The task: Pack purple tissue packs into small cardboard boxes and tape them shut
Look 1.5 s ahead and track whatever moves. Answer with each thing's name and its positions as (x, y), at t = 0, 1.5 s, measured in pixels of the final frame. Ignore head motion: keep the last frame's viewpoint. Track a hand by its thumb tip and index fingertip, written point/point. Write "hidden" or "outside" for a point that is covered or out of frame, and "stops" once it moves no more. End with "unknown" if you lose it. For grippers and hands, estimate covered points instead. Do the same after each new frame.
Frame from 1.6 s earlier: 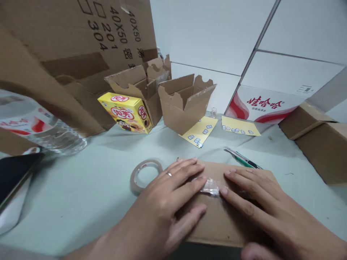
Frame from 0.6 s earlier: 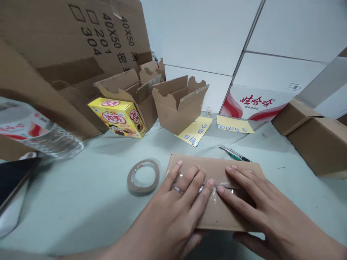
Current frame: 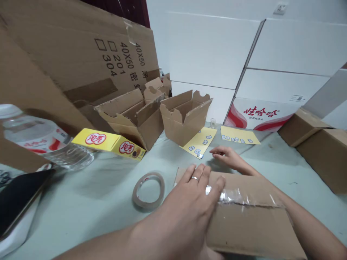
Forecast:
small cardboard box: (239, 213) (226, 252)
left hand: (226, 258)/(221, 179) outside/(236, 181)
right hand: (212, 154)/(209, 154) (298, 251)/outside

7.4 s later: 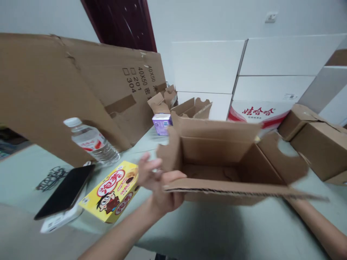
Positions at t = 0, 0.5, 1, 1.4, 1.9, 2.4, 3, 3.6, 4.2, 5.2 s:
small cardboard box: (225, 165) (228, 169) (228, 169) (228, 169) (223, 168) (226, 169) (229, 170) (235, 172) (237, 173) (234, 175)
yellow snack box: (111, 191) (111, 191) (136, 157) (241, 140) (225, 166) (225, 166) hidden hidden hidden hidden
roll of clear tape: hidden (163, 178) (163, 178) (163, 178) (163, 178) (163, 178) (163, 178) (165, 179) (212, 142) (224, 143)
left hand: (179, 183)/(181, 176) (165, 168)/(157, 151) (152, 159)/(128, 130) (246, 164)/(296, 127) (196, 183)/(181, 157) (197, 178)/(192, 154) (191, 160)/(192, 147) (153, 189)/(162, 189) (213, 157)/(219, 154) (217, 152)/(217, 157)

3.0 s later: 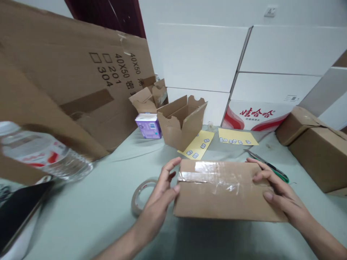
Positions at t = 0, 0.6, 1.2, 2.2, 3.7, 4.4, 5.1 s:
small cardboard box: (225, 189) (231, 189) (234, 192) (235, 206) (225, 203) (220, 203) (215, 204)
roll of clear tape: (145, 197) (147, 201) (206, 165) (223, 165) (202, 164) (219, 164) (213, 164)
left hand: (177, 185)/(179, 165) (128, 220)/(141, 217) (208, 191)/(217, 189) (214, 183)/(213, 190) (190, 153)/(191, 151) (209, 152)/(209, 152) (204, 151)/(201, 163)
right hand: (261, 190)/(252, 185) (260, 191)/(254, 182) (257, 187)/(250, 180) (244, 164)/(248, 172) (250, 186)/(243, 194) (243, 196)/(229, 195) (236, 230)/(226, 189)

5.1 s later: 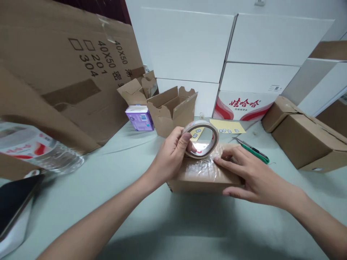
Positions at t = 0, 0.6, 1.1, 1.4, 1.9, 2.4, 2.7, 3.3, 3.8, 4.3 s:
small cardboard box: (203, 175) (204, 172) (207, 169) (207, 169) (207, 169) (207, 169) (207, 169) (207, 169) (191, 168) (188, 170)
roll of clear tape: (200, 140) (193, 138) (193, 138) (194, 137) (194, 138) (191, 137) (168, 123) (153, 160) stops
green utility knife: (253, 151) (253, 151) (249, 148) (267, 138) (258, 171) (234, 173) (257, 156) (257, 158) hidden hidden
left hand: (192, 129)/(190, 142) (188, 134)/(188, 133) (181, 138)/(184, 138) (184, 135)/(183, 139) (182, 134)/(182, 137) (180, 133)/(181, 136) (151, 122)/(157, 125) (153, 148)/(152, 147) (167, 143)/(177, 138) (164, 149)/(173, 144)
right hand: (220, 192)/(213, 164) (212, 196)/(208, 162) (253, 152)/(255, 152) (270, 150)/(272, 143) (265, 186)/(263, 163) (243, 184)/(239, 166) (262, 167)/(263, 154) (254, 159)/(255, 154) (208, 183)/(201, 155) (217, 187)/(202, 161)

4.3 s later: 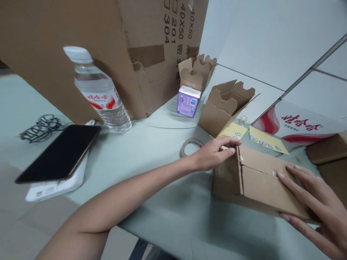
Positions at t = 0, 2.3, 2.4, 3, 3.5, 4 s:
small cardboard box: (255, 181) (283, 199) stops
small blue-and-white sticker: hidden hidden (243, 149) outside outside outside
left hand: (233, 147)/(242, 145) (245, 149)/(240, 143) (249, 145)/(244, 144) outside outside (281, 258)/(300, 246)
right hand: (285, 212)/(280, 178) outside outside outside outside outside

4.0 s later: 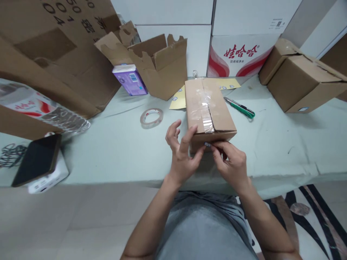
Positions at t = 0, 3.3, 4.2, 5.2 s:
small cardboard box: (161, 67) (163, 61) (173, 60) (208, 89)
left hand: (203, 146)/(197, 129) (159, 80)/(143, 54) (147, 90)/(153, 88) unknown
right hand: (214, 147)/(211, 149) (284, 99)/(308, 80) (236, 99)/(240, 85) (271, 66)/(286, 4)

